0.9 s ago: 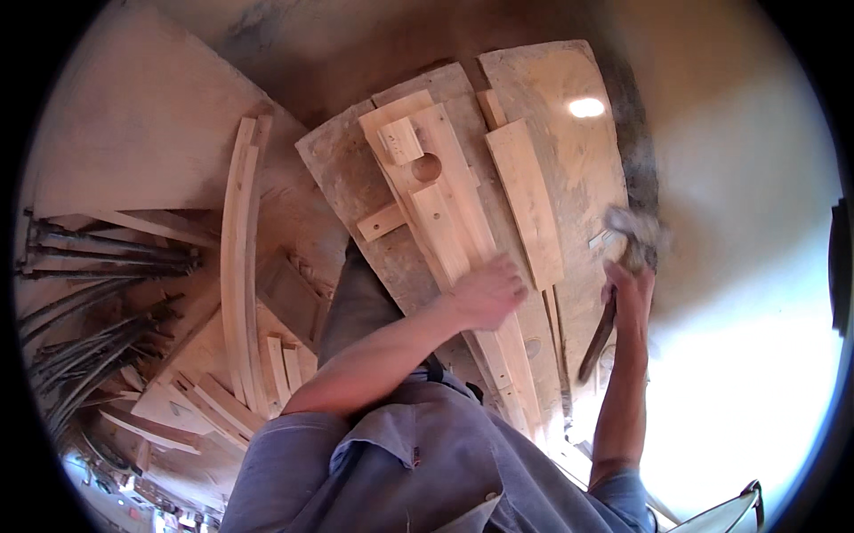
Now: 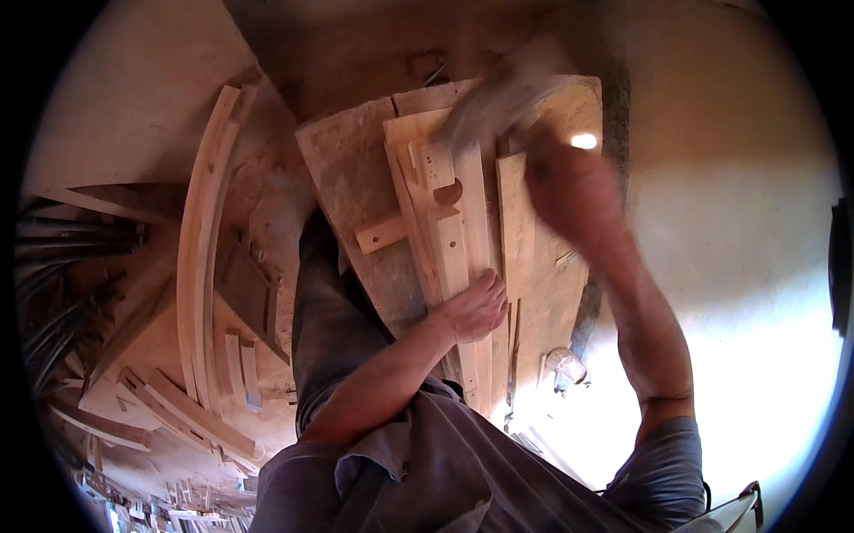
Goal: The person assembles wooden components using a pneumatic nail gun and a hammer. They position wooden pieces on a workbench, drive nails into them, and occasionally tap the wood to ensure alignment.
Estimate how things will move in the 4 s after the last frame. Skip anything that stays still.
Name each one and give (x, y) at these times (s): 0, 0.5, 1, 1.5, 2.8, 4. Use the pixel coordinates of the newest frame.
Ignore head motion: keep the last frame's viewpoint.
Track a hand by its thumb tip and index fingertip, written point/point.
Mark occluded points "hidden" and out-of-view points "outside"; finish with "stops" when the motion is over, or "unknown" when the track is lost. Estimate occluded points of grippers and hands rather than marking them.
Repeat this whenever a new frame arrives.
heavy metal hammer with dark handle: (518, 117) (560, 120) (495, 205) (532, 267) (463, 426) (437, 409)
left hand: (494, 313)/(490, 299) (490, 311)/(488, 297) (491, 311)/(489, 293) (487, 317)/(489, 295) (473, 327)/(481, 311) (470, 334)/(475, 322)
right hand: (528, 165)/(532, 151) (555, 176)/(556, 152) (536, 217)/(530, 198) (519, 289)/(528, 281) (456, 423)/(459, 423) (429, 411)/(441, 408)

